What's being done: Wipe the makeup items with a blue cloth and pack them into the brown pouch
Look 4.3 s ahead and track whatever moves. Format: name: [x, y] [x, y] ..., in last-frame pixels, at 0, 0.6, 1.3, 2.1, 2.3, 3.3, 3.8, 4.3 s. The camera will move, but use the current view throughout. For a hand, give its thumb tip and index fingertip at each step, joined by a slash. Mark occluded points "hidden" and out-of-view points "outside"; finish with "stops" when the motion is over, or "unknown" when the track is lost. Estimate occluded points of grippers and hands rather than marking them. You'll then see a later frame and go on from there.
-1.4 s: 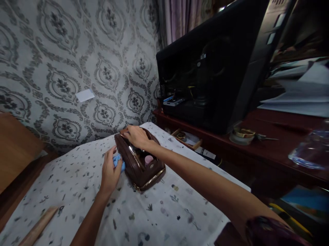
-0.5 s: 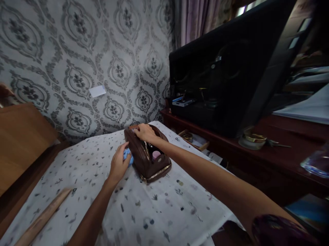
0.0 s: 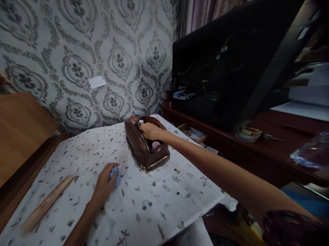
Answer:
blue cloth: [115, 175] [118, 178] [106, 178] [57, 203] [68, 200] [122, 188] [91, 182] [58, 190]
beige makeup tube with dark cap: [48, 203] [48, 203] [48, 203] [62, 189] [69, 189] [109, 190] [104, 190] [103, 190]
left hand: [117, 169]/[119, 165] [120, 173]/[122, 171] [108, 174]/[110, 171] [61, 193]/[59, 189] unknown
right hand: [145, 134]/[140, 134] [143, 135]/[138, 136] [147, 131]/[140, 131] [117, 185]/[112, 182] [109, 192]/[106, 186] [125, 190]/[127, 185] [124, 188]/[124, 181] [124, 188]/[121, 179]

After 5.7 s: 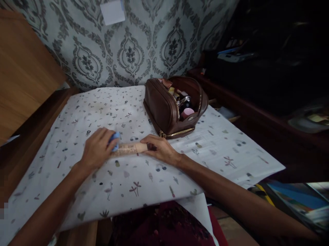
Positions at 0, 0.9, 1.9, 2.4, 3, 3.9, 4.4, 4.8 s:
blue cloth: [115, 141] [139, 153] [127, 152] [114, 162] [120, 161] [120, 158] [122, 161] [122, 160]
left hand: [117, 139]/[115, 138] [136, 151]/[136, 144] [127, 155]/[130, 144] [118, 162]/[115, 158] [124, 155]/[118, 152] [122, 152]/[119, 150] stops
right hand: [142, 152]/[140, 145] [145, 151]/[142, 145] [143, 153]/[142, 146] [143, 155]/[141, 148] [143, 151]/[143, 147] [149, 149]/[143, 133] [146, 152]/[141, 137] [145, 151]/[141, 136]

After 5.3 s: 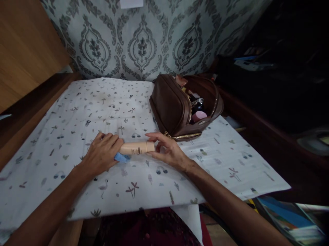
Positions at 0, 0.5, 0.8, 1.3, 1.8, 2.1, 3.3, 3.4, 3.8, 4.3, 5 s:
brown leather makeup pouch: [185, 107] [185, 107] [185, 107] [185, 107] [185, 107] [185, 107] [185, 114] [187, 114] [180, 113] stops
blue cloth: [121, 158] [122, 158] [123, 161] [133, 154] [189, 104] [185, 84] [179, 85] [179, 85] [158, 91] [166, 90] [181, 72]
beige makeup tube with dark cap: [136, 148] [138, 148] [143, 152] [168, 153] hidden hidden [230, 81] [236, 83] [243, 86] stops
left hand: [122, 148]/[119, 147] [122, 148]/[120, 148] [117, 150]/[123, 147] [127, 139]/[138, 139] [185, 89]/[207, 80] [179, 80]/[196, 75] [173, 84]/[189, 78] [173, 84]/[192, 73] [157, 91]/[162, 77] [162, 92]/[176, 76] [184, 72]/[183, 79]
right hand: [147, 153]/[145, 136] [147, 155]/[144, 137] [149, 149]/[144, 142] [156, 165]/[152, 151] [259, 142]/[236, 141] [273, 95]/[254, 111] [194, 96]/[189, 97] [201, 91]/[194, 94] [211, 82]/[205, 84] [196, 87]/[200, 81] [189, 99]/[192, 86]

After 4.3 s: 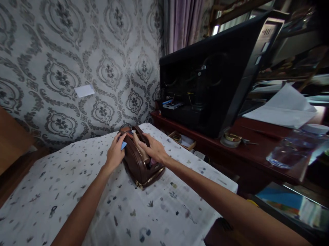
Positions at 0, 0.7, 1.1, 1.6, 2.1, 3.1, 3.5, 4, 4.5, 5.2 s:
blue cloth: [123, 145] [126, 133] [112, 115] [138, 131] [136, 136] [129, 137] [133, 139] [133, 138] [125, 135] [122, 135]
shiny rose-gold tube: hidden [136, 133] [136, 117] [152, 134] [149, 136] [141, 145] stops
left hand: [121, 148]/[126, 134] [128, 134]/[131, 136] [118, 108]/[116, 110] [136, 127]/[139, 126] [146, 145]/[149, 147] [129, 137]/[133, 138] [128, 138]/[132, 140] [128, 139]/[137, 135] [124, 133]/[131, 129] [118, 136]/[128, 131]
right hand: [139, 141]/[142, 133] [139, 149]/[139, 138] [143, 141]/[140, 136] [151, 141]/[145, 130] [150, 142]/[144, 130] [137, 144]/[143, 135] [141, 146]/[138, 136] [138, 143]/[138, 138] [129, 151]/[136, 141] [129, 152]/[136, 136]

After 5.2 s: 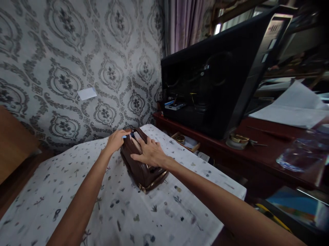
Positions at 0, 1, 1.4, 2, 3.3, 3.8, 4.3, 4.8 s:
blue cloth: [124, 137] [122, 133] [121, 131] hidden hidden [127, 152] [116, 152] [113, 152]

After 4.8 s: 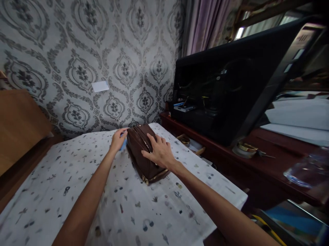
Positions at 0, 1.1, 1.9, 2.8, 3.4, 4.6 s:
blue cloth: [124, 142] hidden [117, 159] [117, 159] [117, 159] hidden
left hand: [125, 132]/[127, 130] [132, 129]/[131, 130] [133, 121]/[131, 120] [142, 116]/[139, 118] unknown
right hand: [142, 151]/[148, 134] [142, 152]/[148, 134] [140, 154]/[147, 135] [139, 153]/[146, 135] [140, 151]/[146, 135] [146, 153]/[154, 139]

